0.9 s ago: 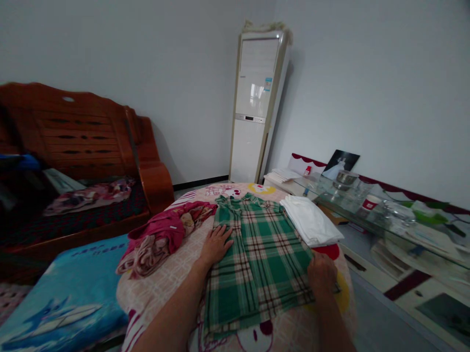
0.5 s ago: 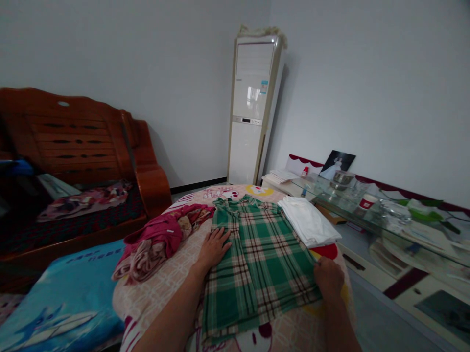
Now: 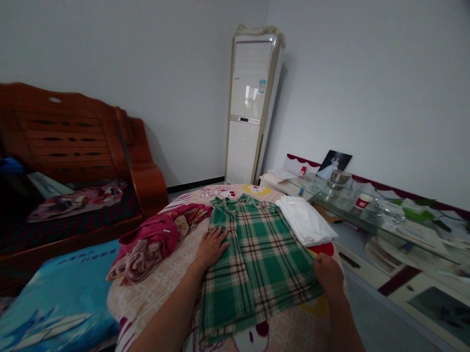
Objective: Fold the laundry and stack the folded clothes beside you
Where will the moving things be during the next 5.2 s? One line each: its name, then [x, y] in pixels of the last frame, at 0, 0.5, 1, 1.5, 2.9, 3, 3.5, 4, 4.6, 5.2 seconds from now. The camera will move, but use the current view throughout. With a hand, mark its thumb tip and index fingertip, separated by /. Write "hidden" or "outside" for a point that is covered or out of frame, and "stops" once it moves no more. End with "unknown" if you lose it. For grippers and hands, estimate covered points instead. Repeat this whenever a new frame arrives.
green plaid shirt: [254, 259] [244, 260] [247, 252] [245, 252] [243, 256] [243, 253] [244, 260] [247, 261] stops
left hand: [227, 243]/[228, 232] [227, 242]/[228, 232] [272, 286]/[290, 288] [266, 293]/[290, 296] [268, 289]/[273, 290] [257, 267]/[261, 268] [237, 254]/[240, 241] [239, 254]/[242, 242] [245, 269]/[245, 250] [242, 267]/[244, 251]
right hand: [316, 261]/[315, 264] [279, 277]/[278, 283] [278, 218]/[276, 218] [271, 204]/[269, 206] [256, 229]/[255, 222] [259, 231]/[258, 222] [264, 244]/[260, 237] [268, 271]/[261, 267] [275, 283]/[266, 281] [274, 283]/[267, 280]

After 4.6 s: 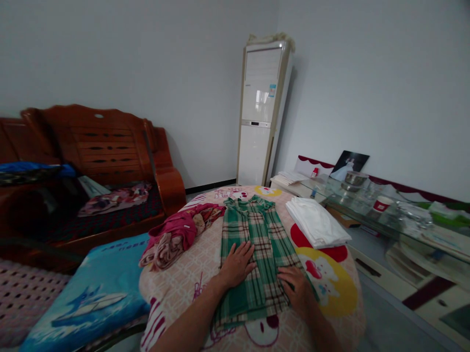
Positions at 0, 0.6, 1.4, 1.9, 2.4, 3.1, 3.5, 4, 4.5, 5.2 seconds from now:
left hand: [255, 265]/[256, 248] [253, 263]/[255, 248] [225, 245]/[222, 249] [223, 242]/[219, 249] [223, 244]/[220, 249] [223, 244]/[220, 249] [223, 243]/[220, 249] [223, 243]/[220, 249] [223, 243]/[220, 249] [222, 223]/[222, 223]
right hand: [284, 281]/[276, 278] [284, 280]/[277, 277] [284, 281]/[277, 278] [272, 286]/[265, 284] [256, 299]/[242, 294] [256, 289]/[249, 277] [261, 305]/[242, 290] [256, 297]/[245, 292] [234, 304]/[231, 307] [229, 318]/[226, 313]

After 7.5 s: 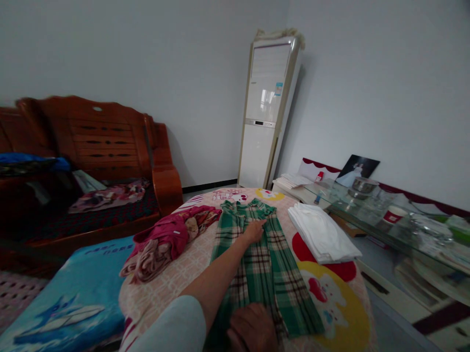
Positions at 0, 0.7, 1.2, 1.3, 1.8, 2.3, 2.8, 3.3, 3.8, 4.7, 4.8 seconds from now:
green plaid shirt: [256, 268] [257, 269] [254, 274] [253, 275] [251, 268] [253, 261] [251, 238] [250, 237] [255, 250] [256, 275] [256, 274]
right hand: [231, 334]/[231, 324] [279, 312]/[273, 303] [286, 317]/[282, 307] [290, 327]/[284, 315] [296, 330]/[278, 317] [306, 319]/[291, 307] [287, 236]/[280, 231] [280, 262]/[272, 261] [295, 277]/[291, 282] [259, 247]/[252, 249] [256, 241]/[251, 242]

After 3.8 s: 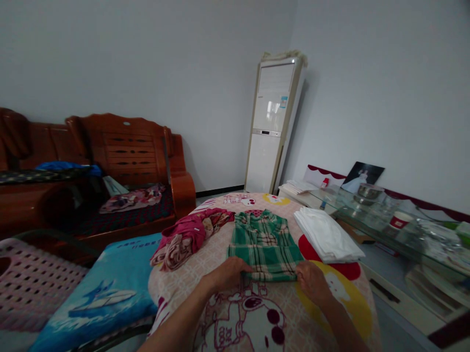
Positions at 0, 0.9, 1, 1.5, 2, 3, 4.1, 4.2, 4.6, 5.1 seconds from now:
green plaid shirt: [264, 247] [265, 271] [266, 270] [265, 265] [263, 262] [264, 261] [262, 266] stops
left hand: [235, 275]/[254, 275] [234, 223]/[237, 220] [237, 224]/[239, 221] [233, 225]/[234, 225] [233, 224]/[233, 223] [239, 233]/[241, 228] [233, 223]/[235, 220] [233, 223]/[235, 220] [229, 223]/[233, 220] [229, 225]/[232, 223]
right hand: [302, 274]/[298, 278] [268, 245]/[262, 247] [265, 240]/[260, 241] [258, 231]/[251, 230] [257, 235]/[250, 234] [257, 236]/[251, 236] [270, 223]/[270, 223] [271, 221]/[271, 223] [276, 219]/[274, 222] [272, 223]/[273, 224]

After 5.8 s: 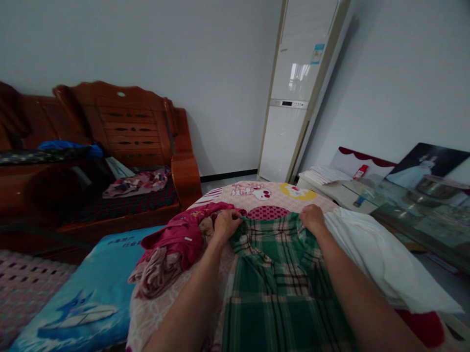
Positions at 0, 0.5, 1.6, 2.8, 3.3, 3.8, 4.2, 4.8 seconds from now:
left hand: [239, 220]/[242, 219] [245, 211]/[249, 208] [242, 217]/[247, 213] [246, 233]/[252, 233] [270, 238]/[278, 236] [241, 216]/[246, 213] [244, 213]/[249, 214] [252, 215]/[255, 218]
right hand: [301, 216]/[299, 218] [302, 214]/[300, 212] [288, 228]/[282, 226] [270, 256]/[269, 259] [279, 248]/[280, 246] [285, 236]/[283, 234] [283, 237]/[280, 231] [281, 238]/[279, 234]

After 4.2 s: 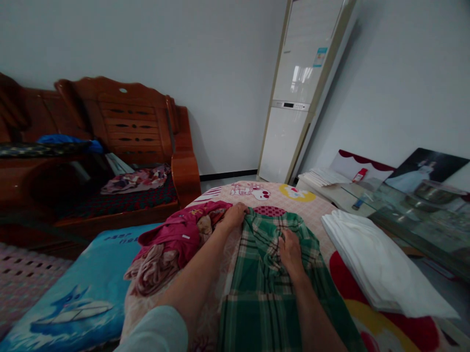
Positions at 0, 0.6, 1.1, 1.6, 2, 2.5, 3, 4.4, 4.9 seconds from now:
left hand: [243, 213]/[248, 214] [251, 215]/[254, 218] [244, 210]/[248, 211] [244, 209]/[244, 208] [255, 218]/[260, 214] [254, 229]/[260, 220] [253, 235]/[257, 226] [260, 237]/[261, 226] [263, 236]/[257, 222]
right hand: [281, 238]/[279, 232] [280, 239]/[277, 235] [287, 234]/[285, 232] [282, 232]/[282, 228] [278, 234]/[277, 225] [284, 241]/[279, 240] [277, 265]/[279, 271] [286, 237]/[281, 238] [280, 226]/[278, 226]

